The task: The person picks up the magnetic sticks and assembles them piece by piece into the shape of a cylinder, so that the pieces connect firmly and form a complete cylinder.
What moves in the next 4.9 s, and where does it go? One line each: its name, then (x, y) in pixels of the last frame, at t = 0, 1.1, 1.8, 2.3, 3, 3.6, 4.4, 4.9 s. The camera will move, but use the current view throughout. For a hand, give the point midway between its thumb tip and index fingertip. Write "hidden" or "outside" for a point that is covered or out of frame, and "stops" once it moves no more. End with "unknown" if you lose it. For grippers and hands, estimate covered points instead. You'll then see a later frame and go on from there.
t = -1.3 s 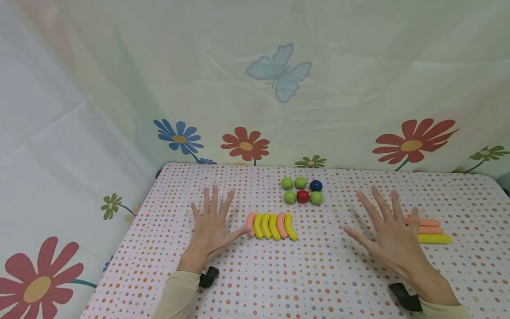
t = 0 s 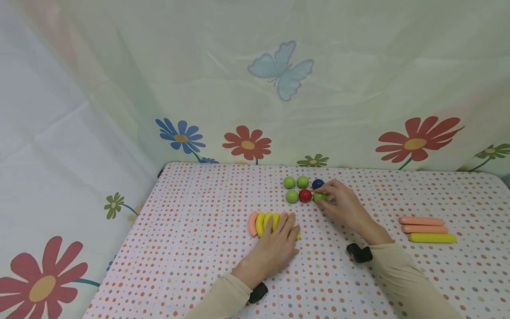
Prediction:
yellow curved magnetic stick: (267, 222) (249, 219) stops
yellow curved magnetic stick: (275, 222) (259, 216) (258, 221) stops
yellow curved magnetic stick: (295, 234) (276, 231) (288, 223) (296, 226) (298, 228) (301, 229) (328, 229) (336, 230)
green magnetic ball: (319, 197) (326, 203) (327, 207) (316, 222) (312, 229) (317, 231) (351, 232) (358, 234)
green magnetic ball: (292, 197) (292, 197) (292, 197) (292, 197) (292, 197) (292, 197) (295, 196) (296, 208)
left hand: (309, 238) (291, 233) (295, 226) (301, 227) (306, 230) (309, 230) (307, 199) (306, 201)
right hand: (327, 197) (332, 202) (335, 210) (324, 225) (318, 233) (319, 233) (350, 234) (358, 234)

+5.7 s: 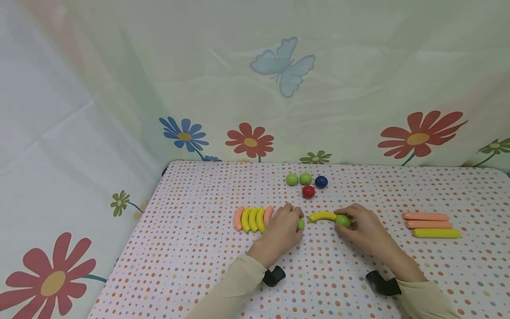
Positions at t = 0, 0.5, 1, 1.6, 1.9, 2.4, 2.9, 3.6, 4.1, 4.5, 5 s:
pink curved magnetic stick: (268, 214) (268, 214) (268, 214) (268, 214) (268, 214) (279, 218) (291, 221) (302, 217) stops
yellow curved magnetic stick: (322, 215) (316, 215) (317, 215) (317, 218) (317, 219) (335, 217) (340, 217) (329, 217) (329, 219) stops
green magnetic ball: (343, 221) (336, 221) (335, 221) (332, 232) (338, 234) (347, 238) (353, 239) (343, 239) (340, 241) (340, 244) (342, 248)
green magnetic ball: (300, 224) (301, 222) (302, 220) (302, 221) (298, 222) (316, 213) (321, 213) (312, 214) (312, 214) (312, 216) (314, 218)
left hand: (312, 225) (312, 223) (314, 221) (315, 221) (308, 220) (289, 215) (300, 224) (313, 219) (311, 219) (309, 218) (313, 213)
right hand: (346, 221) (340, 220) (338, 220) (334, 221) (330, 222) (349, 222) (354, 221) (343, 221) (343, 223) (336, 221) (334, 223)

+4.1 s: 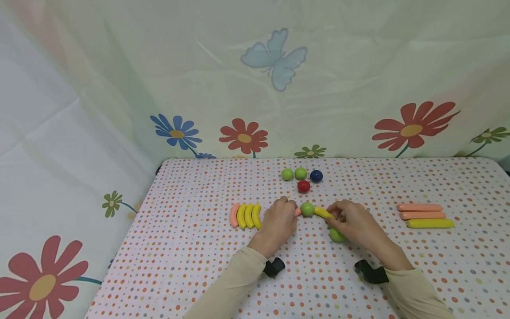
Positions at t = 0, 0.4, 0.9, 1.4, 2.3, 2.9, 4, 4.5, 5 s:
yellow curved magnetic stick: (256, 216) (256, 216) (256, 216) (256, 216) (256, 216) (256, 216) hidden (268, 212) (278, 215)
pink curved magnetic stick: (297, 212) (297, 212) (298, 214) (310, 221) (316, 214) (312, 203) stops
yellow curved magnetic stick: (324, 214) (323, 215) (324, 216) (346, 226) (352, 228) (344, 223) (338, 231) (336, 237) hidden
green magnetic ball: (336, 235) (335, 238) (338, 242) (356, 253) (356, 252) (341, 243) (327, 248) stops
green magnetic ball: (308, 209) (307, 211) (310, 213) (330, 219) (336, 216) (331, 207) (330, 213) stops
red magnetic ball: (304, 186) (304, 186) (304, 186) (307, 187) (300, 202) (296, 212) (294, 207) stops
left hand: (307, 215) (305, 214) (308, 209) (317, 183) (309, 203) (306, 214) (291, 204) (282, 214) (291, 218)
right hand: (338, 217) (331, 216) (330, 217) (351, 224) (357, 220) (352, 209) (349, 227) (340, 246) (336, 244)

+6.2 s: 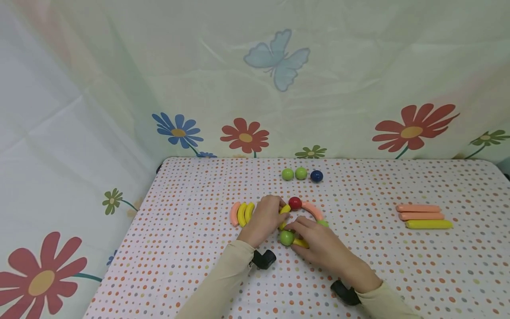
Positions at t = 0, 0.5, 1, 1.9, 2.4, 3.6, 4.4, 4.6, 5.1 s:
pink straight magnetic stick: (418, 208) (418, 208) (418, 208) (418, 208) (418, 208) (416, 208) (408, 201) (383, 197) (313, 183)
right hand: (299, 238) (302, 227) (302, 204) (316, 211) (328, 238) (419, 204) (412, 201) (384, 198) (324, 184)

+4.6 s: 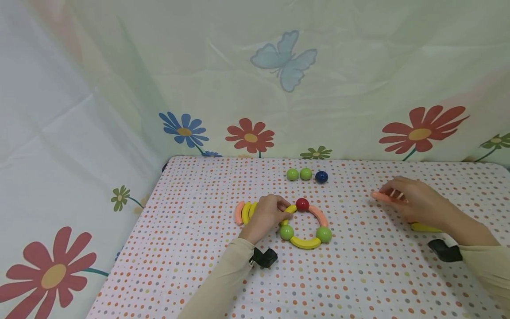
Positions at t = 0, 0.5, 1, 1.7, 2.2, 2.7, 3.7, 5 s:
pink straight magnetic stick: (389, 199) (318, 184) (304, 187) stops
pink straight magnetic stick: (427, 219) (427, 219) (427, 219) (427, 219) (427, 219) (427, 219) (400, 208) (330, 221)
right hand: (390, 201) (329, 185) (317, 185) (316, 189) (362, 195) (436, 213) (402, 209) (342, 220)

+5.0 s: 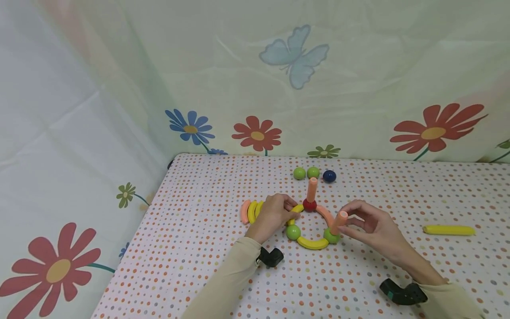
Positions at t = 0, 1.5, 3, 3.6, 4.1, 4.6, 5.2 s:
yellow straight magnetic stick: (449, 230) (453, 235) (296, 208) (289, 217) (293, 219) stops
right hand: (351, 221) (462, 235) (306, 208) (297, 216) (300, 217) (304, 218) (312, 211)

